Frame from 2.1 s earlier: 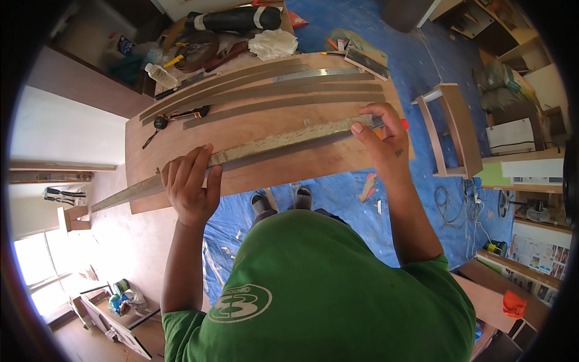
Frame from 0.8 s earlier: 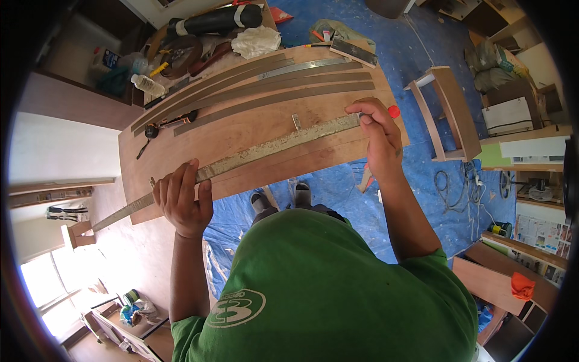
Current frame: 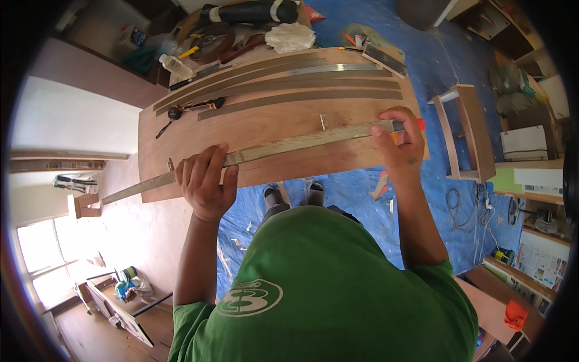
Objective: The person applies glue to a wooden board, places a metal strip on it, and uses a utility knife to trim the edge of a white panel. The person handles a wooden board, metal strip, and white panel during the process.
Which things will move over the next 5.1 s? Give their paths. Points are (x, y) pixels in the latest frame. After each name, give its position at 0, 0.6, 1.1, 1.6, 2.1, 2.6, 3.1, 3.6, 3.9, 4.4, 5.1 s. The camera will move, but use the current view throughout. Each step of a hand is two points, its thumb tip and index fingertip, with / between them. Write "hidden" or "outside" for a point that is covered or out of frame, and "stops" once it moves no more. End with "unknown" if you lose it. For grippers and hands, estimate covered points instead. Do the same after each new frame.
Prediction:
white and brown cabinet door panel: (267, 150) (240, 156) (228, 156) (212, 167) (246, 152) (278, 148) (304, 135) (294, 137) (234, 150) (241, 149) (269, 138)
left hand: (234, 162)/(224, 144) (234, 158)/(238, 145) (221, 162)/(220, 140) (140, 194)/(124, 178) (112, 189)/(104, 183) (331, 111)/(356, 96) (349, 88)/(365, 81) (354, 87)/(365, 82) (355, 120)/(359, 113) (202, 157)/(183, 143) (198, 153)/(185, 138)
right hand: (373, 127)/(382, 118) (387, 113)/(385, 108) (398, 102)/(392, 99) (397, 98)/(390, 97) (382, 100)/(376, 98) (393, 79)/(378, 74) (382, 69)/(365, 82) (380, 76)/(365, 79) (395, 96)/(378, 96) (404, 103)/(380, 94) (416, 109)/(397, 96)

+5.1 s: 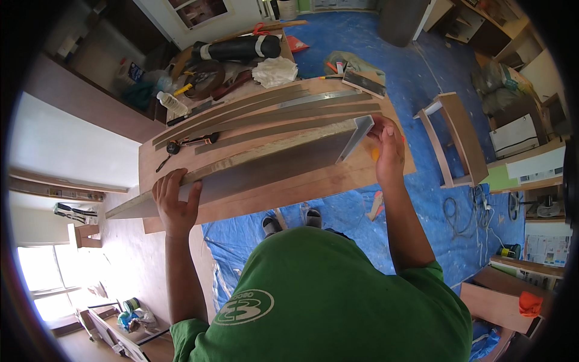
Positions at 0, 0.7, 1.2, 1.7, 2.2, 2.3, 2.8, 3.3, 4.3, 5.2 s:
white and brown cabinet door panel: (258, 167) (259, 169) (249, 172) (245, 174) (242, 171) (241, 172) (242, 178) (229, 191) (205, 210) (201, 192)
left hand: (197, 184)/(184, 171) (197, 184)/(184, 172) (198, 184)/(185, 173) (202, 187)/(185, 173) (204, 186)/(185, 170) (204, 186)/(186, 171) (206, 193)/(190, 180) (177, 204)/(157, 190) (112, 238)/(122, 224) (121, 222)/(129, 221)
right hand: (387, 126)/(370, 117) (355, 137)/(351, 132) (362, 139)/(359, 128) (389, 128)/(392, 112) (391, 130)/(395, 115) (389, 131)/(393, 117) (387, 132)/(385, 121) (376, 151)/(374, 132) (404, 154)/(385, 140) (378, 164)/(377, 149)

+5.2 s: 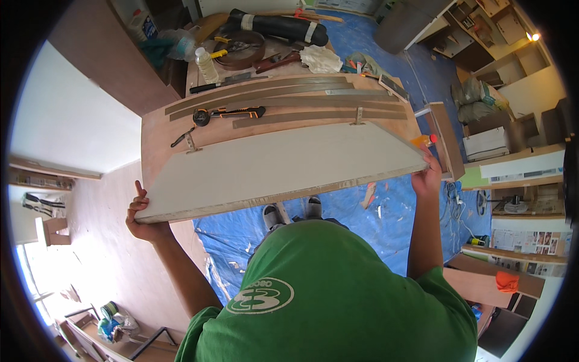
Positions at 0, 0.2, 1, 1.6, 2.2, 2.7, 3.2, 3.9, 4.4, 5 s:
white and brown cabinet door panel: (280, 167) (280, 173) (282, 179) (273, 170) (287, 173) (297, 158) (293, 159) (311, 172) (302, 178) (302, 178)
left hand: (129, 211)/(143, 209) (135, 217)/(145, 208) (165, 235)/(173, 230) (161, 237)/(173, 231) (355, 214)/(375, 195) (365, 202)/(382, 189) (361, 203)/(377, 188) (392, 208)/(400, 190) (437, 183)/(432, 183) (459, 129)/(456, 136)
right hand: (426, 155)/(420, 144) (420, 168)/(415, 154) (395, 192)/(389, 189) (386, 201)/(372, 196) (386, 285)/(383, 289) (371, 290)/(367, 294) (387, 284)/(384, 287) (420, 253)/(417, 257) (435, 228)/(434, 233) (453, 161)/(451, 163)

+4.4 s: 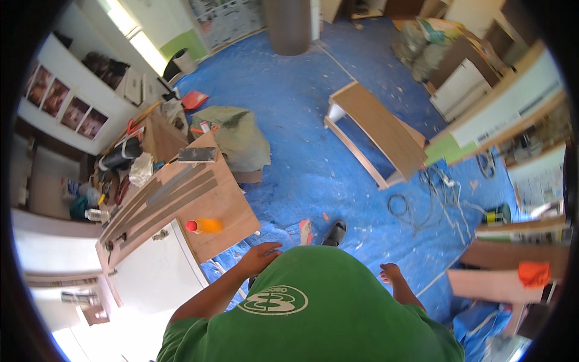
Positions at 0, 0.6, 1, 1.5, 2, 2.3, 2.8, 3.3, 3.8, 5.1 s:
left hand: (280, 252)/(284, 247) (309, 142)/(314, 154) (283, 62)/(284, 77) (250, 68)/(253, 80) (221, 43)/(224, 53) (203, 47)/(206, 55) (197, 58)/(203, 62) (167, 88)/(163, 93) (130, 136)/(138, 144) (140, 136)/(140, 146)
right hand: (379, 264)/(381, 269) (380, 163)/(380, 166) (375, 140)/(376, 143) (347, 86)/(348, 87) (311, 45)/(312, 47) (284, 51)/(287, 52) (239, 42)/(241, 42) (220, 46)/(221, 45) (201, 51)/(203, 50) (191, 55)/(194, 54)

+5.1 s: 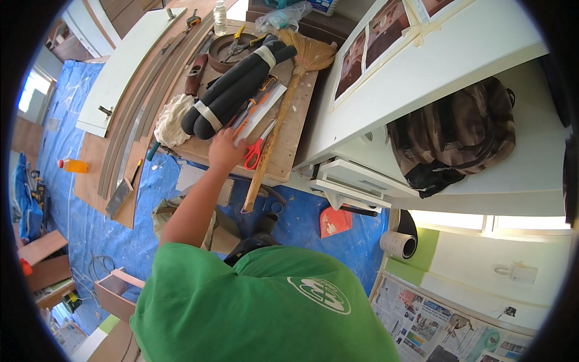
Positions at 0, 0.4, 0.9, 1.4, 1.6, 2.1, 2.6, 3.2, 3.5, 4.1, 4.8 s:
chisel with black and yellow handle: (254, 103) (254, 103) (257, 102) (260, 97) (260, 96) (252, 111) (257, 133) (254, 135) (254, 133) stops
clear and orange plastic chisel package: (253, 107) (253, 107) (259, 106) (262, 100) (262, 98) (255, 115) (259, 138) (254, 139) (254, 138) stops
left hand: (248, 143)/(237, 133) (242, 146)/(220, 126) (251, 144)/(233, 130) (257, 129)/(245, 124) (254, 125)/(250, 128) (249, 161)/(242, 142) (245, 186)/(230, 154) (241, 180)/(225, 150) (241, 179)/(224, 150) (243, 176)/(227, 148) (236, 182)/(225, 151)
right hand: (345, 282)/(343, 285) (346, 279)/(344, 283) (347, 278)/(343, 281) (347, 276)/(343, 280) (347, 274)/(343, 278) (336, 249)/(335, 249) (288, 102)/(297, 103) (276, 94)/(279, 97) (272, 99)/(273, 103) (276, 91)/(277, 94) (265, 94)/(269, 87)

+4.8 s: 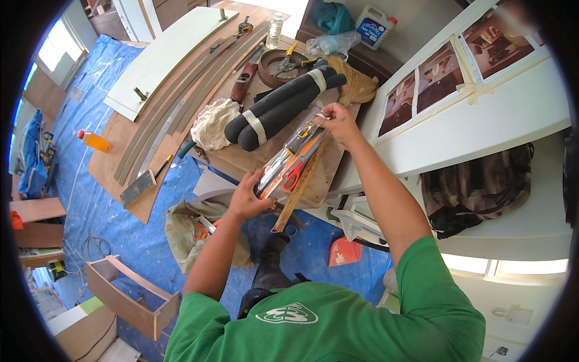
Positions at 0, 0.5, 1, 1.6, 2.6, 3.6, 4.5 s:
chisel with black and yellow handle: (294, 151) (290, 146) (293, 148) (300, 151) (335, 114) (425, 225) outside
clear and orange plastic chisel package: (293, 157) (288, 150) (292, 150) (297, 154) (256, 156) (295, 137) (295, 137)
left hand: (271, 202)/(263, 168) (263, 198)/(257, 159) (266, 195)/(261, 157) (265, 199)/(262, 159) (236, 206)/(222, 171) (363, 236)/(376, 191) outside
right hand: (314, 120)/(318, 113) (324, 115)/(321, 105) (330, 116)/(332, 110) (340, 117)/(340, 110) (393, 82)/(387, 73) (462, 264)/(465, 249) outside

